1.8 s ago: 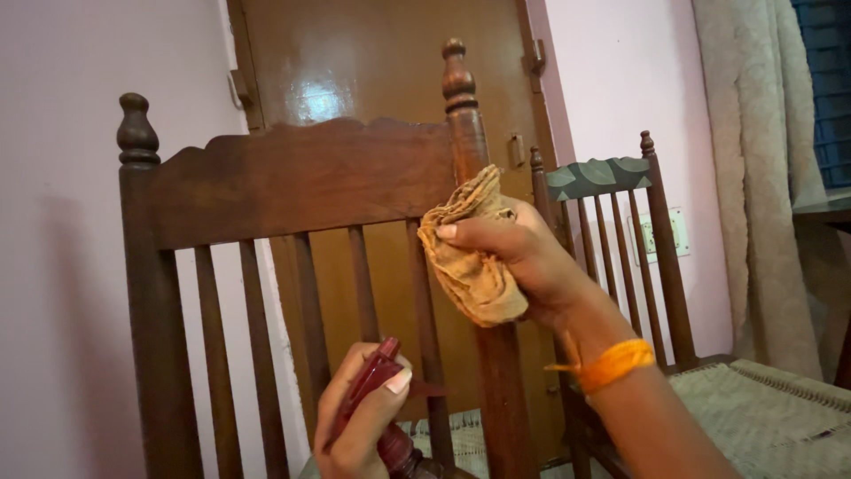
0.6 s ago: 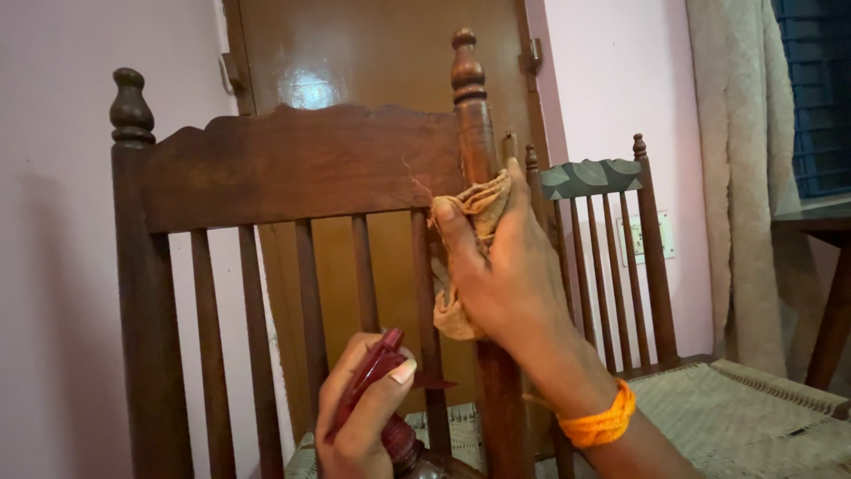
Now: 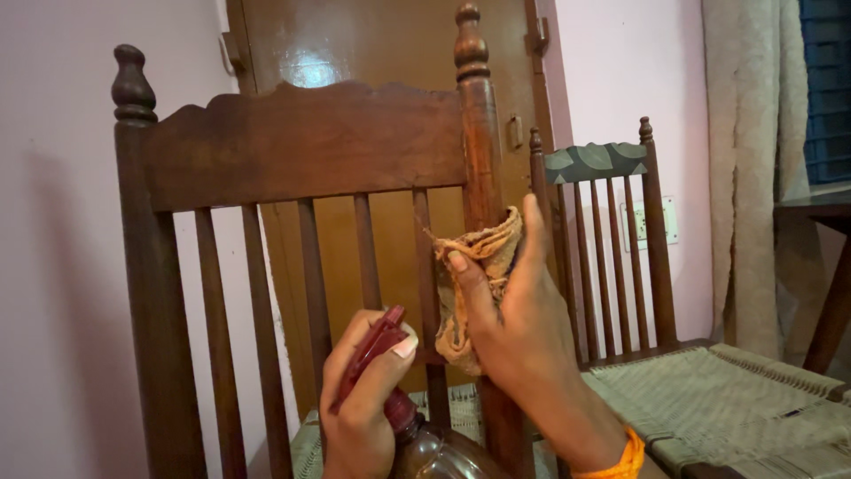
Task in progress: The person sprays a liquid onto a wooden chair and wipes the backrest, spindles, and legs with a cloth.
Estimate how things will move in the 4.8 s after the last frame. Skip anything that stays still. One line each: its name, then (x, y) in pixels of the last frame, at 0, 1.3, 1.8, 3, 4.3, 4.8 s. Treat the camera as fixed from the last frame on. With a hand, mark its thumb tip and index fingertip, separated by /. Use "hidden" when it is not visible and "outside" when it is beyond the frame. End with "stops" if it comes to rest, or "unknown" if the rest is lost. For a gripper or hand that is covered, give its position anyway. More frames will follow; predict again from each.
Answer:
orange cleaning cloth: (476, 279) (481, 289) (470, 277) (477, 318) (472, 316) (477, 336)
spray bottle with maroon trigger head: (406, 420) (404, 416) (403, 428) (409, 445) stops
right hand: (459, 257)/(535, 202) (462, 278)/(504, 228) (454, 244)/(506, 196) (457, 298)/(498, 247) (468, 291)/(494, 256) (468, 314)/(497, 269)

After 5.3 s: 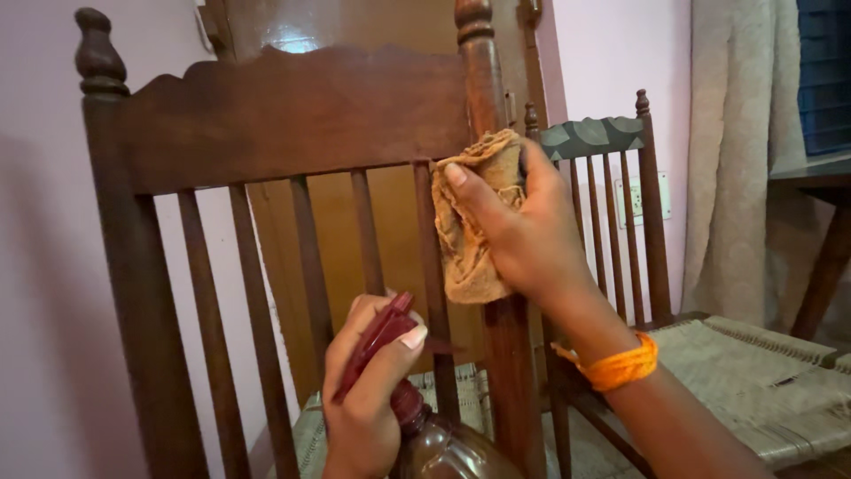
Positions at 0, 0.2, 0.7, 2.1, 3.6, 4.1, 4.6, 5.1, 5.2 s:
orange cleaning cloth: (475, 224) (476, 225) (482, 240) (498, 245) (501, 221) (507, 288) (497, 344) (492, 352) (493, 356)
right hand: (459, 172)/(470, 161) (461, 180)/(463, 172) (477, 208)/(461, 205) (482, 187)/(457, 212) (492, 187)/(468, 177) (496, 261)/(452, 224) (489, 315)/(472, 281) (483, 330)/(488, 306) (482, 329)/(493, 301)

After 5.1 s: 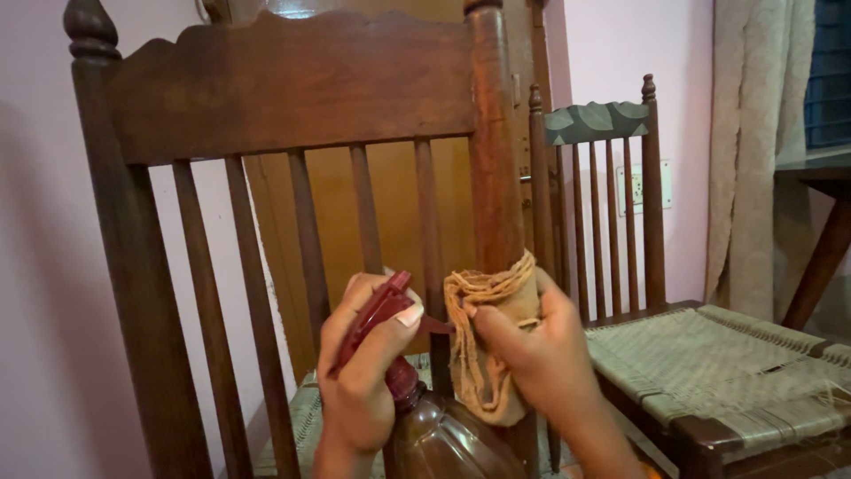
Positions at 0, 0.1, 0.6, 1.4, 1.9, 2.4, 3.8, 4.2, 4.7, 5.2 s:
orange cleaning cloth: (487, 333) (487, 337) (473, 227) (485, 308) (516, 370) (683, 445) outside outside stops
spray bottle with maroon trigger head: (411, 399) (411, 397) (411, 400) (413, 411) (415, 448) outside outside outside outside outside
left hand: (406, 315)/(411, 312) (403, 315)/(411, 311) (403, 316)/(408, 310) (402, 319)/(408, 312) (415, 356)/(416, 353) (481, 475)/(470, 473) outside outside outside outside
right hand: (479, 310)/(485, 288) (478, 310)/(490, 283) (464, 152)/(476, 183) (488, 264)/(477, 269) (545, 317)/(511, 345) (756, 383)/(685, 393) (688, 415)/(636, 427) (682, 422)/(638, 435) (678, 429)/(657, 458) (674, 433)/(661, 465)

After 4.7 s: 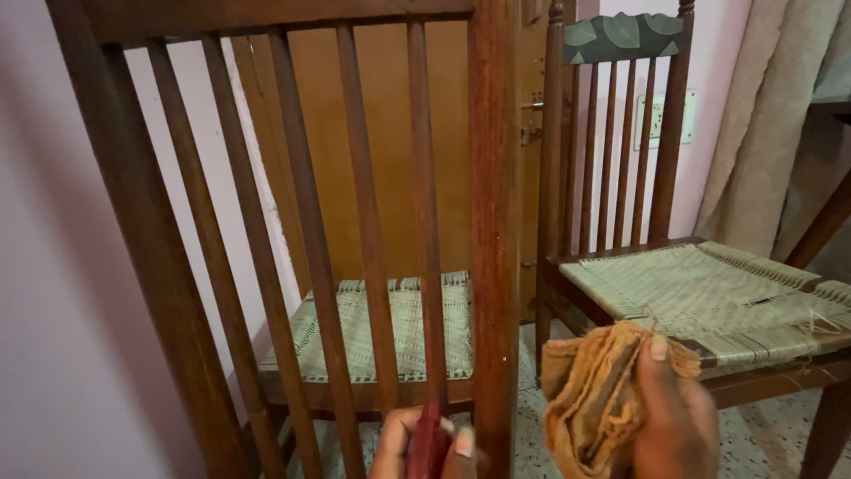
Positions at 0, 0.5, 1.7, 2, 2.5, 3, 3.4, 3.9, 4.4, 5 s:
orange cleaning cloth: (604, 397) (600, 400) (519, 266) (469, 292) (464, 268) (471, 342) (468, 327) (472, 332) (444, 322) (470, 361)
spray bottle with maroon trigger head: (428, 450) (437, 460) (395, 400) (388, 410) (394, 413) (394, 424) (391, 409) (391, 406) (389, 394) (394, 412)
left hand: (463, 430)/(437, 427) (470, 449)/(447, 444) (405, 348)/(405, 337) (405, 389)/(418, 357) (407, 391)/(414, 366) (408, 399)/(417, 370) (407, 401)/(417, 365) (406, 398)/(420, 363) (406, 401)/(416, 370) (409, 398)/(417, 369)
right hand: (659, 341)/(634, 369) (654, 347)/(637, 377) (572, 233)/(530, 233) (479, 259)/(493, 244) (452, 231)/(489, 202) (456, 309)/(496, 277) (438, 266)/(470, 226) (466, 310)/(521, 267) (469, 302)/(468, 247) (463, 369)/(462, 332)

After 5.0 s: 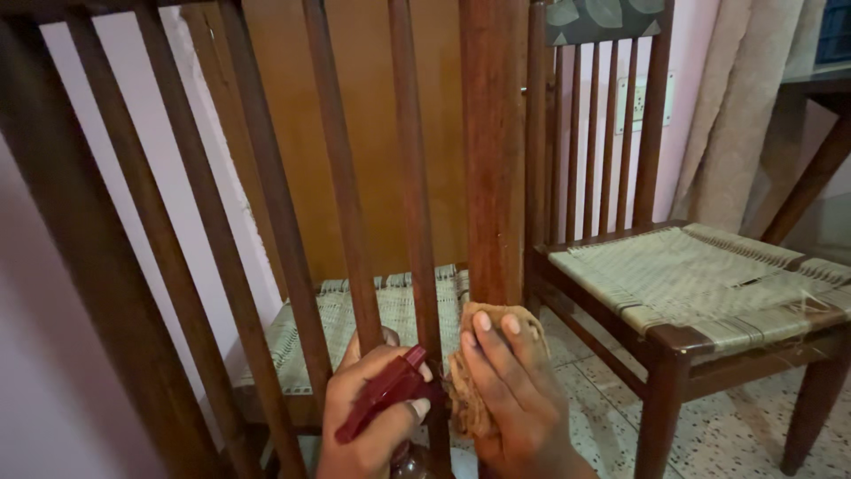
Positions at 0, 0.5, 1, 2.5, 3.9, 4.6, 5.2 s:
orange cleaning cloth: (481, 366) (465, 288) (482, 371) (475, 366) (462, 389) (473, 391) (478, 381)
spray bottle with maroon trigger head: (398, 428) (397, 427) (393, 440) (366, 447) (361, 468) stops
left hand: (414, 412)/(420, 378) (411, 411)/(418, 374) (407, 408)/(417, 374) (381, 416)/(401, 384) (375, 454)/(395, 434) stops
right hand: (473, 375)/(470, 334) (479, 298)/(451, 239) (464, 375)/(455, 347) (457, 375)/(470, 327) (445, 380)/(458, 343) (463, 373)/(525, 307) (462, 358)/(478, 321)

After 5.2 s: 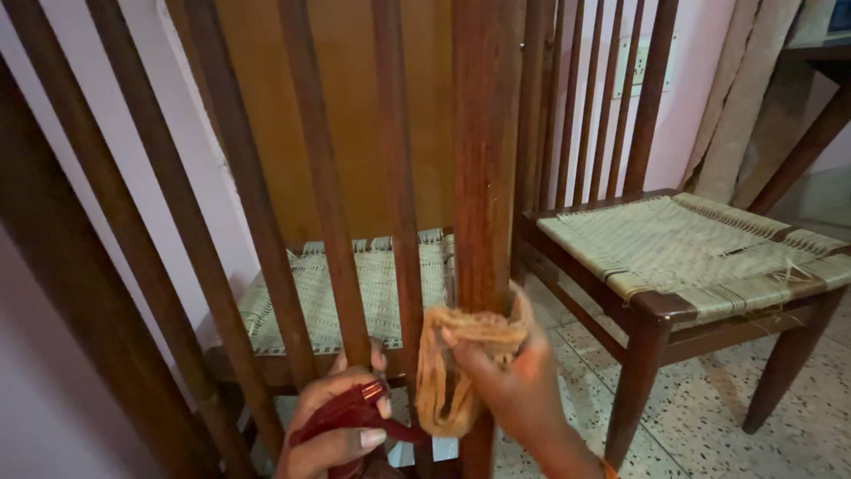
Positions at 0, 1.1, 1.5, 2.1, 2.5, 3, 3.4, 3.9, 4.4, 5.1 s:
orange cleaning cloth: (465, 359) (457, 337) (461, 375) (475, 397) (494, 393) (503, 392) (498, 406) (512, 328) (503, 344) (473, 438)
spray bottle with maroon trigger head: (347, 443) (339, 456) (343, 456) (359, 469) (364, 474) outside outside outside outside outside
left hand: (357, 424)/(383, 405) (349, 433)/(374, 412) (352, 427)/(375, 400) (361, 430)/(381, 407) (367, 428)/(384, 405) (360, 439)/(383, 411) (361, 435)/(385, 406) (364, 440)/(386, 412) (367, 444)/(383, 416) outside/(384, 471)
right hand: (449, 335)/(468, 297) (440, 309)/(445, 278) (450, 346)/(453, 331) (496, 362)/(472, 365) (514, 369)/(490, 372) (512, 366)/(497, 356) (514, 382)/(493, 387) (505, 287)/(469, 280) (479, 319)/(459, 296) (495, 400)/(476, 402)

